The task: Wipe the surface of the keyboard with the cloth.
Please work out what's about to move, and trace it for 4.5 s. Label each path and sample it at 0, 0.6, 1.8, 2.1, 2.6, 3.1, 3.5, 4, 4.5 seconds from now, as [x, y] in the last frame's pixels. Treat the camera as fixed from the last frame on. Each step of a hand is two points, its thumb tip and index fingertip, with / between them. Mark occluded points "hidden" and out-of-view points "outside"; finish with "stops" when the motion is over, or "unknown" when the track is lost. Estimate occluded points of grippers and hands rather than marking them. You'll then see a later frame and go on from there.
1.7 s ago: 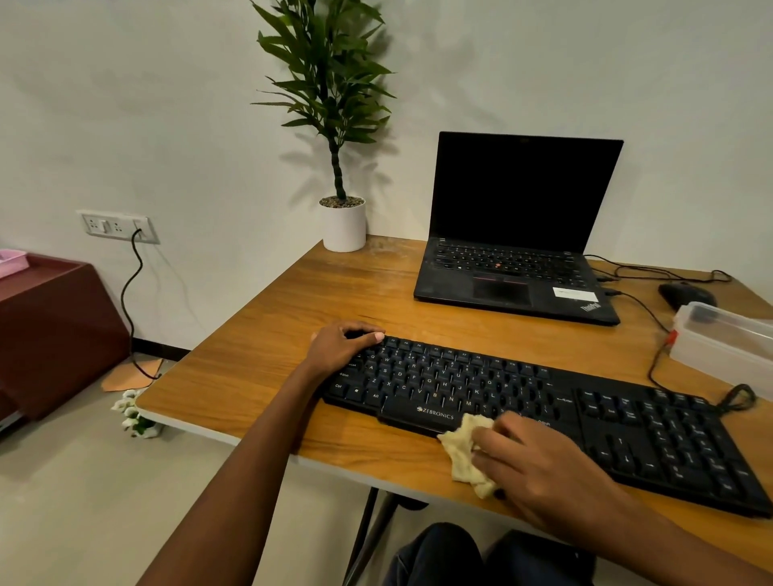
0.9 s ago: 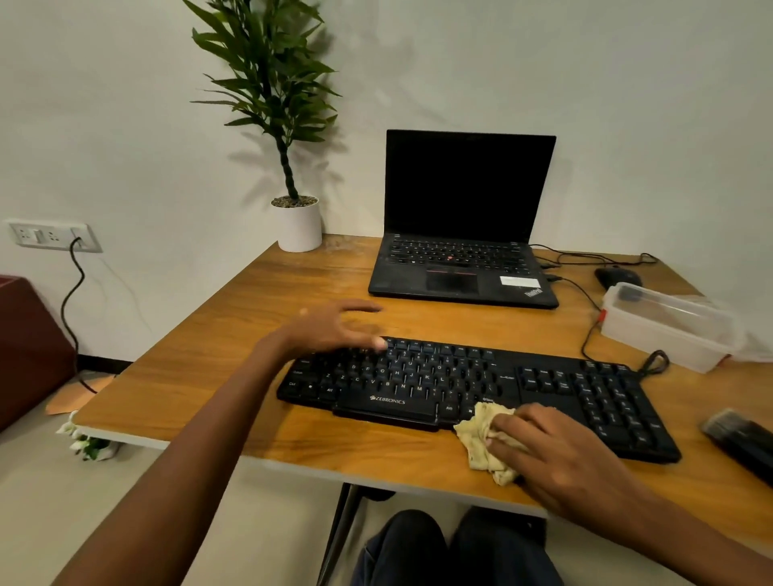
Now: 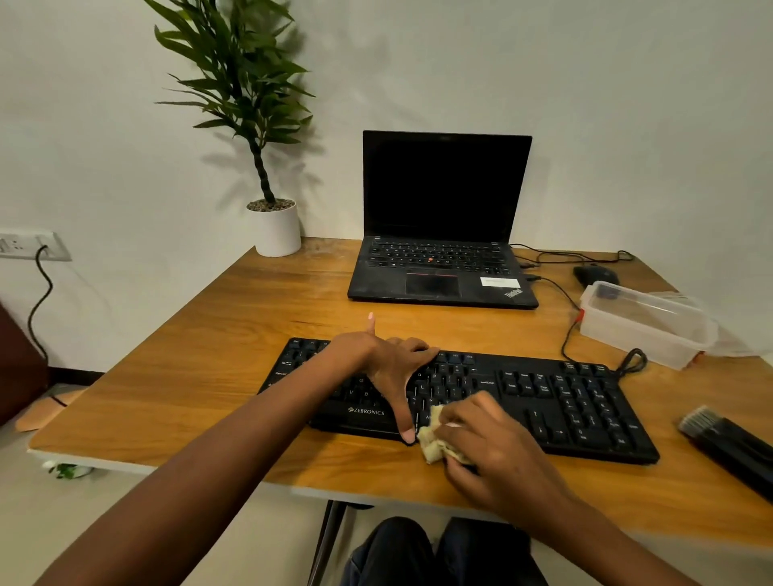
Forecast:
pale yellow cloth: [436, 439] [430, 445] [482, 455] [603, 465] [578, 456] [563, 454] [687, 440] [655, 385] [704, 431]
left hand: [411, 429]/[437, 338] [414, 433]/[456, 331] [416, 434]/[467, 337] [416, 433]/[467, 339] [415, 432]/[470, 340] [415, 432]/[470, 340] [414, 432]/[469, 339] [415, 430]/[466, 336] [420, 438]/[452, 339]
right hand: [444, 450]/[434, 436] [425, 449]/[422, 444] [458, 449]/[463, 454] [577, 476]/[568, 467] [541, 474]/[532, 466] [524, 464]/[518, 464] [657, 439]/[654, 434] [638, 379]/[633, 378] [661, 453]/[682, 434]

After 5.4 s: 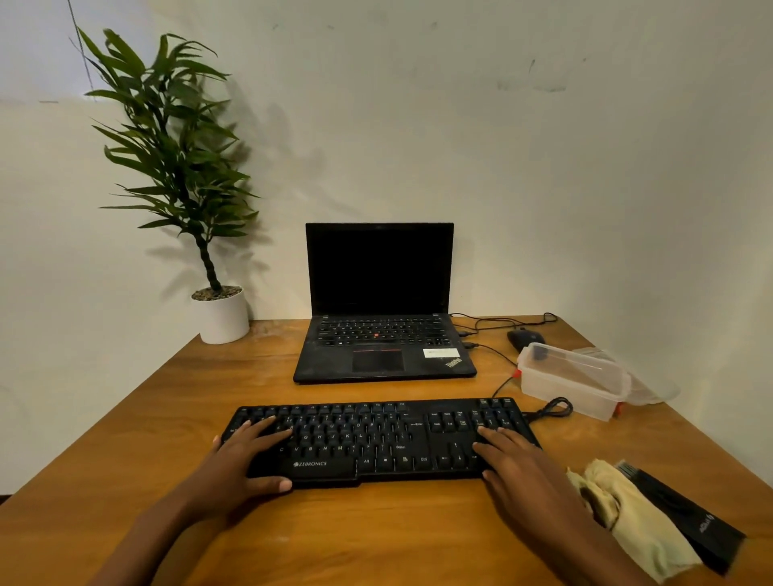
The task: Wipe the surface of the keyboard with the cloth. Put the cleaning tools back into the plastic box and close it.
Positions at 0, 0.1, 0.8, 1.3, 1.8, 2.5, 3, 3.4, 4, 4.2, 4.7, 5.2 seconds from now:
black keyboard: [382, 439] [381, 427] [385, 403] [380, 402] stops
pale yellow cloth: [630, 514] [630, 514] [630, 514] [630, 514] [648, 525] [627, 478] [604, 467] [669, 503] [636, 457] [619, 458] [609, 442] [632, 317]
left hand: [286, 484]/[292, 424] [302, 476]/[296, 415] [315, 432]/[310, 388] [317, 430]/[315, 389] [468, 444]/[476, 419] [553, 421]/[528, 393] [526, 435]/[520, 410] [562, 447]/[548, 408] [526, 422]/[512, 377] [532, 466]/[531, 409] [509, 405]/[502, 401] [558, 336]/[553, 317]
right hand: [477, 459]/[464, 422] [474, 446]/[461, 412] [472, 418]/[461, 390] [478, 418]/[467, 389] [592, 474]/[601, 467] [591, 482]/[591, 469] [563, 452]/[560, 426] [564, 424]/[576, 408] [567, 413]/[586, 357] [561, 457]/[555, 399] [578, 427]/[569, 417] [619, 350]/[616, 344]

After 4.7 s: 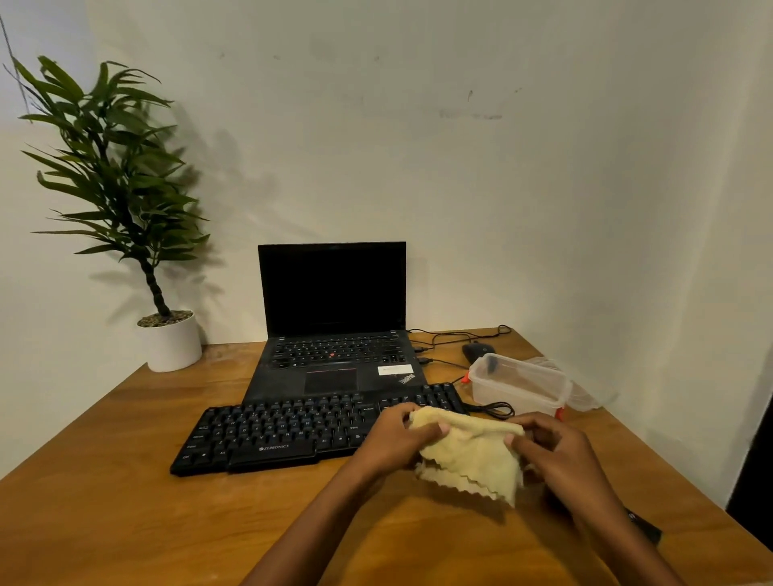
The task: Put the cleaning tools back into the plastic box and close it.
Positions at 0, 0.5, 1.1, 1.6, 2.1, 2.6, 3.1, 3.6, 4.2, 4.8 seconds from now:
pale yellow cloth: [470, 452] [525, 335] [571, 419] [571, 419] [571, 419] [571, 419] [571, 419] [571, 419] [571, 419] hidden
black cleaning brush: [638, 524] [638, 524] [638, 524] [596, 497] [602, 435] [600, 445] [525, 425] [537, 436] stops
clear plastic box with red latches: [517, 388] [517, 388] [529, 384] [530, 389] [542, 428] [541, 445] [551, 452] [555, 442] [555, 452] [553, 452]
clear plastic lid: [572, 387] [572, 387] [572, 387] [572, 387] [572, 387] [572, 387] [572, 387] [555, 378] [566, 355] [543, 428]
left hand: [444, 419]/[439, 416] [499, 348]/[493, 330] [497, 376]/[510, 367] [548, 423]/[547, 404] [552, 454]/[532, 422] [552, 487]/[524, 448] [565, 488]/[499, 393] [556, 454]/[501, 390] [508, 400]/[496, 373] [537, 447]/[506, 415]
right hand: [508, 436]/[499, 427] [555, 359]/[551, 354] [563, 391]/[566, 392] [577, 513]/[579, 466] [632, 431]/[568, 415] [621, 426]/[579, 415] [504, 416]/[532, 393] [564, 391]/[575, 391] [613, 351]/[603, 360] [592, 428]/[607, 453]

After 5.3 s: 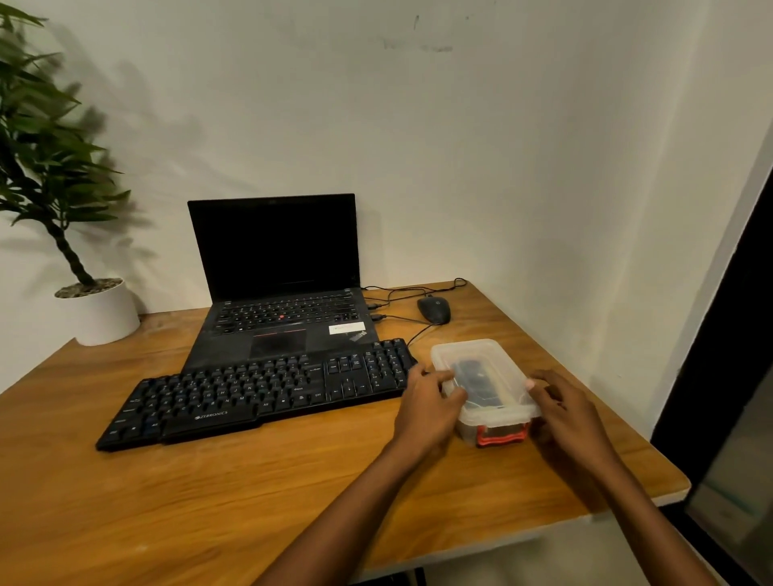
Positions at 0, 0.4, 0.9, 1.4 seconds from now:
left hand: [457, 384]/[447, 362] [466, 340]/[452, 350] [465, 343]/[456, 334] [450, 326]/[446, 317]
right hand: [527, 384]/[527, 370] [530, 402]/[531, 414] [527, 411]/[541, 394] [519, 399]/[550, 374]

